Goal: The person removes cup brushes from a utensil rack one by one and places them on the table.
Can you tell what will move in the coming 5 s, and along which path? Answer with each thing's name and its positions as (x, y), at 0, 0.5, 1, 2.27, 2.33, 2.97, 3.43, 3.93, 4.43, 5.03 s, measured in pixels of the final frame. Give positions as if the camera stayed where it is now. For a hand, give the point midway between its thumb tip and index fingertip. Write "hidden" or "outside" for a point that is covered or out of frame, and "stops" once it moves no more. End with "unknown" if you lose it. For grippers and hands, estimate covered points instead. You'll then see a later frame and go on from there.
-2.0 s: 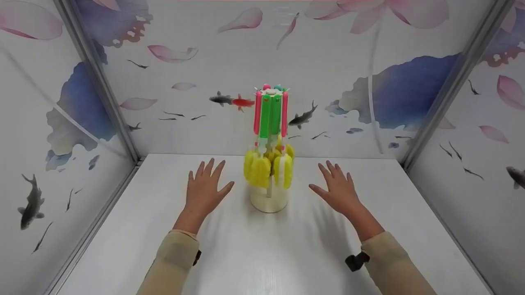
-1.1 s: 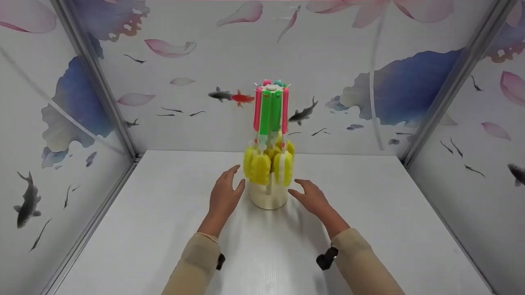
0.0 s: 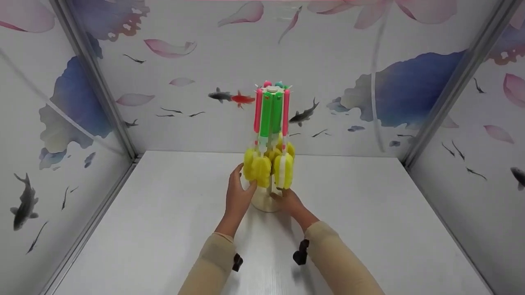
cream utensil rack with hanging brushes: (270, 151) (270, 151) (271, 151) (278, 162) (278, 164) (287, 176) (290, 180) stops
pink-handled yellow sponge brush: (257, 137) (256, 136) (257, 136) (264, 148) (264, 149) (274, 161) (277, 166) stops
green-handled yellow sponge brush: (263, 142) (264, 142) (264, 142) (272, 154) (273, 155) (284, 169) (286, 174) stops
left hand: (253, 172) (254, 171) (256, 169) (264, 181) (265, 182) (275, 196) (276, 202) (274, 206) (273, 210) (267, 210)
right hand: (276, 187) (274, 182) (273, 180) (280, 193) (281, 194) (289, 202) (289, 208) (290, 208) unknown

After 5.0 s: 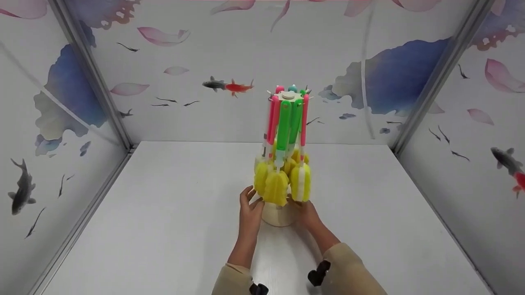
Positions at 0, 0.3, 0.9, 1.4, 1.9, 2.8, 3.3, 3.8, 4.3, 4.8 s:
pink-handled yellow sponge brush: (270, 149) (270, 149) (270, 149) (270, 149) (270, 149) (270, 149) (266, 149) (262, 149) (256, 152) (246, 159)
left hand: (262, 192) (260, 191) (260, 178) (267, 166) (270, 161) (275, 153) (271, 153) (268, 154) (263, 156) (251, 164)
right hand: (294, 197) (315, 186) (325, 131) (312, 104) (295, 99) stops

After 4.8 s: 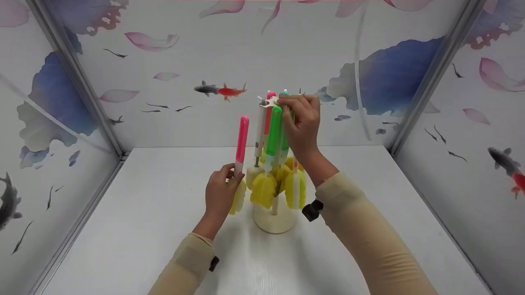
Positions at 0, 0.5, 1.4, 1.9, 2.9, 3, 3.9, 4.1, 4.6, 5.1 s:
pink-handled yellow sponge brush: (239, 166) (218, 173) (189, 178) (184, 185) (181, 199) (180, 201) (174, 212) stops
left hand: (244, 171) (224, 177) (196, 184) (190, 192) (187, 205) (185, 207) (180, 213) (181, 213) (181, 209) (188, 200)

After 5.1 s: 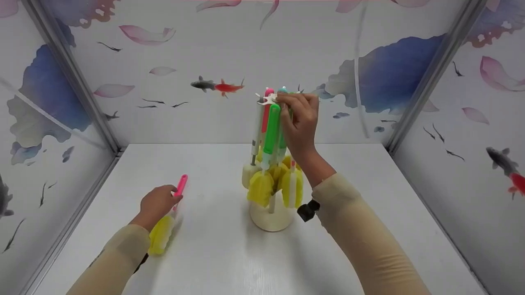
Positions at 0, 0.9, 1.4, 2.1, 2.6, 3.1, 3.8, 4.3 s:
green-handled yellow sponge brush: (267, 158) (267, 158) (267, 158) (267, 158) (272, 161) (271, 161) (250, 161) (224, 168)
left hand: (184, 197) (205, 184) (229, 179) (267, 168) (277, 165) (275, 164) (256, 164) (230, 168)
right hand: (283, 103) (283, 103) (284, 103) (290, 104) (291, 106) (295, 107) (293, 106) (289, 105)

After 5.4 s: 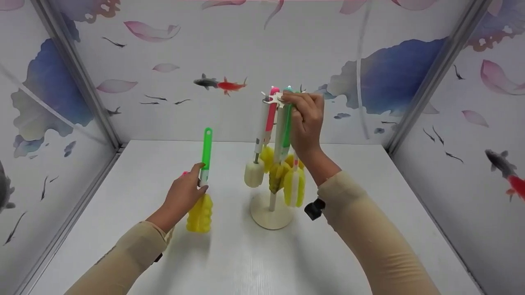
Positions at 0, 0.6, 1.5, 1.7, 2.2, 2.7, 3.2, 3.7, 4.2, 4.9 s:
green-handled yellow sponge brush: (203, 178) (204, 184) (201, 198) (199, 199) (195, 205) stops
left hand: (212, 177) (213, 183) (210, 196) (209, 199) (206, 205) (204, 206) (204, 205) (205, 202) (206, 186) (214, 187)

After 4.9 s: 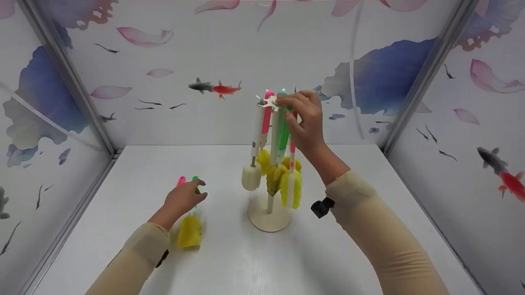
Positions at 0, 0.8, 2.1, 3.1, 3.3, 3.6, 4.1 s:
white-handled cream sponge brush: (254, 145) (254, 145) (254, 145) (255, 145) (253, 144) (249, 144) (244, 152)
left hand: (211, 191) (236, 194) (254, 169) (260, 153) (259, 152) (254, 151) (251, 159)
right hand: (286, 108) (297, 102) (291, 107) stops

